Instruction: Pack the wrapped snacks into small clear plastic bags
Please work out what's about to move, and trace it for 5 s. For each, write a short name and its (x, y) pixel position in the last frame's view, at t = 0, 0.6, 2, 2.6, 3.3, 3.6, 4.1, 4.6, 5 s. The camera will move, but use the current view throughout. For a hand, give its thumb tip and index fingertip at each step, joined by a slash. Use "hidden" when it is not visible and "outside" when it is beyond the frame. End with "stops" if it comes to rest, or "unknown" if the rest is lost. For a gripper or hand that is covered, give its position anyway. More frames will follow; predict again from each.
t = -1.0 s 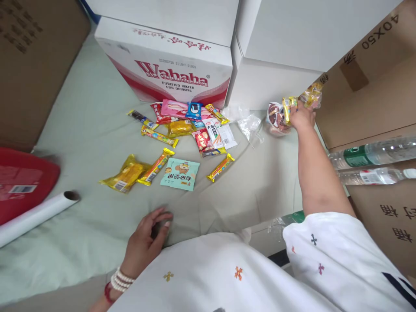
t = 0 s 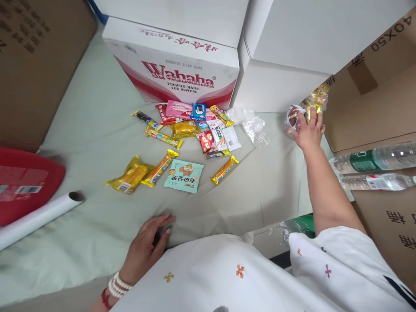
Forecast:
clear plastic wrapping sheet: (255, 130) (255, 130) (227, 196) (222, 210) (223, 196) (212, 202) (210, 217) (199, 192) (195, 202)
left hand: (169, 231)/(170, 218) (167, 233)/(169, 219) (219, 192)/(215, 194) (207, 187)/(205, 196) (202, 193)/(204, 193) (196, 185)/(194, 187) (203, 188)/(204, 191) (168, 183)/(167, 188) (181, 199)/(181, 184)
right hand: (290, 131)/(298, 114) (294, 125)/(299, 112) (219, 226)/(219, 228) (231, 194)/(234, 195) (242, 206)/(232, 192) (234, 220)/(224, 226) (235, 196)/(230, 194) (242, 180)/(243, 182) (237, 184)/(241, 185)

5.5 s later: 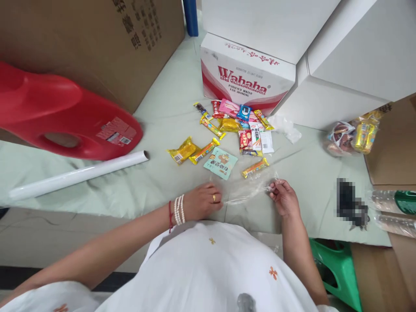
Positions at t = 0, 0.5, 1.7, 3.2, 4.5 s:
clear plastic wrapping sheet: (247, 191) (248, 197) (242, 202) stops
yellow-orange snack bar: (255, 168) (255, 168) (264, 168) (205, 154) (245, 184)
yellow-orange snack bar: (204, 151) (204, 151) (204, 151) (200, 148) (247, 176)
left hand: (218, 206)/(222, 210) (222, 195)/(226, 185) (219, 217)/(221, 188) (219, 218)/(221, 188) (226, 202)/(226, 179)
right hand: (274, 181)/(276, 183) (270, 187)/(272, 188) (269, 174)/(269, 168) (214, 148)/(212, 146) (253, 189)/(249, 180)

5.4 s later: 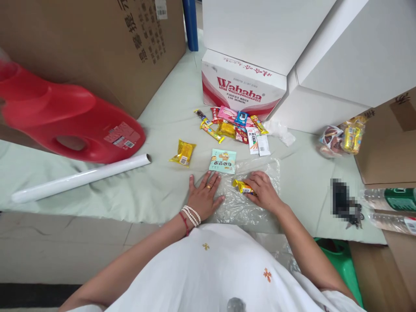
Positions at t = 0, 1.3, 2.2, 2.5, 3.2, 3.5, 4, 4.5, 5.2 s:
clear plastic wrapping sheet: (248, 198) (251, 182) (250, 185) (247, 183) (254, 182) (256, 185) (251, 184) (243, 185) (243, 185)
yellow-orange snack bar: (243, 188) (251, 189) (249, 189) (248, 185) (250, 184) (253, 188) (249, 187) (242, 189) (241, 189)
yellow-orange snack bar: (242, 184) (251, 184) (249, 185) (248, 181) (250, 180) (253, 182) (249, 180) (244, 180) (245, 180)
left hand: (223, 195)/(223, 177) (222, 176)/(221, 177) (238, 191)/(246, 186) (218, 176)/(225, 172) (242, 182)/(248, 182) (243, 186)/(248, 185) (245, 185)/(244, 189) (239, 181)/(237, 177) (241, 185)/(239, 176)
right hand: (245, 193)/(242, 181) (270, 183)/(267, 184) (255, 185)/(244, 182) (257, 194)/(242, 187) (248, 196)/(238, 192) (268, 185)/(269, 177) (258, 181)/(256, 182) (249, 186)/(243, 184) (244, 189)/(240, 183)

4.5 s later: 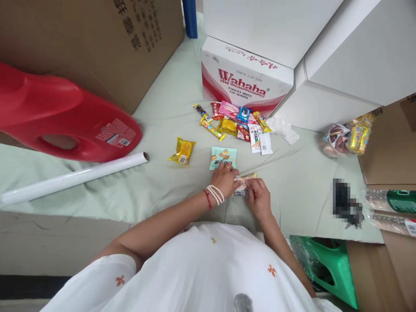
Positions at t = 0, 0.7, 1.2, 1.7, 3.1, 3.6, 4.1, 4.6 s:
clear plastic wrapping sheet: (244, 185) (243, 185) (245, 185) (254, 187) (307, 138) stops
yellow-orange snack bar: (243, 188) (242, 189) (245, 188) (254, 193) (305, 138) stops
yellow-orange snack bar: (245, 179) (246, 180) (247, 180) (253, 182) (309, 138) stops
yellow snack cake packet: (183, 151) (183, 151) (183, 151) (183, 151) (183, 150) (219, 136) stops
clear plastic wrapping sheet: (282, 127) (282, 127) (282, 127) (282, 127) (282, 127) (282, 127) (284, 129) (276, 149)
left hand: (240, 181)/(238, 176) (242, 185)/(240, 176) (241, 184)/(239, 182) (257, 191)/(255, 188) (190, 171)/(183, 156) (222, 161)/(221, 149) (167, 214)/(169, 212) (197, 197)/(201, 196)
right hand: (251, 186)/(244, 184) (246, 190)/(241, 183) (242, 198)/(243, 184) (262, 193)/(258, 182) (277, 173)/(274, 171) (283, 187)/(281, 183) (290, 130)/(291, 131) (279, 156)/(283, 159)

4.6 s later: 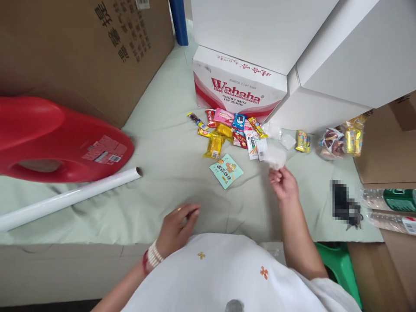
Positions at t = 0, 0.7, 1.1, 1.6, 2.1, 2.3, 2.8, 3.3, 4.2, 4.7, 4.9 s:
clear plastic wrapping sheet: (274, 157) (242, 187) (245, 185) (247, 186) (251, 190) (249, 186) (247, 186) (253, 191) (240, 197) (241, 202) (245, 200)
left hand: (197, 212)/(200, 210) (235, 181)/(229, 180) (229, 189)/(224, 182) (245, 201)/(243, 176) (247, 191)/(241, 190) (245, 185)/(237, 187) (229, 209)/(211, 216) (246, 185)/(241, 190) (209, 178)/(205, 180) (204, 178)/(203, 174) (219, 187)/(222, 184)
right hand: (278, 164)/(282, 166) (260, 193)/(260, 189) (256, 184)/(254, 185) (254, 187)/(250, 185) (257, 185)/(251, 184) (260, 181)/(255, 181) (268, 174)/(262, 175) (273, 176)/(267, 179) (267, 187)/(267, 188) (267, 189)/(265, 191) (264, 190)/(262, 191)

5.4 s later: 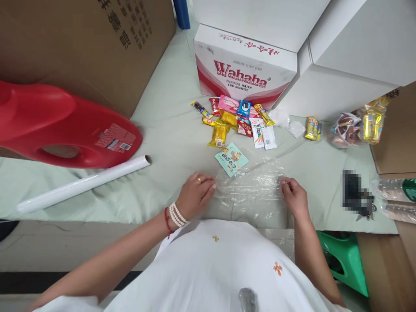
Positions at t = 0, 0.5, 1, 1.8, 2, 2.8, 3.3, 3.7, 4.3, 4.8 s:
clear plastic wrapping sheet: (248, 191) (254, 192) (253, 191) (253, 191) (253, 191) (253, 191) (253, 191) (253, 191) (236, 195) (234, 187)
pair of white snack sachets: (263, 135) (263, 135) (262, 133) (269, 147) (266, 142) (256, 186) (234, 189) (236, 190) (240, 193) (240, 193)
left hand: (216, 190)/(219, 188) (228, 198)/(235, 180) (230, 203)/(234, 185) (228, 208)/(232, 185) (229, 208)/(227, 181) (225, 211)/(225, 186) (220, 201)/(218, 180) (220, 201)/(219, 179) (203, 226)/(214, 218) (202, 190)/(201, 193)
right hand: (282, 181)/(280, 181) (287, 174)/(290, 173) (264, 139)/(273, 138) (274, 155)/(281, 152) (266, 153)/(274, 142) (265, 194)/(259, 175) (244, 196)/(239, 180) (245, 196)/(239, 182) (261, 221)/(255, 208) (266, 194)/(262, 194)

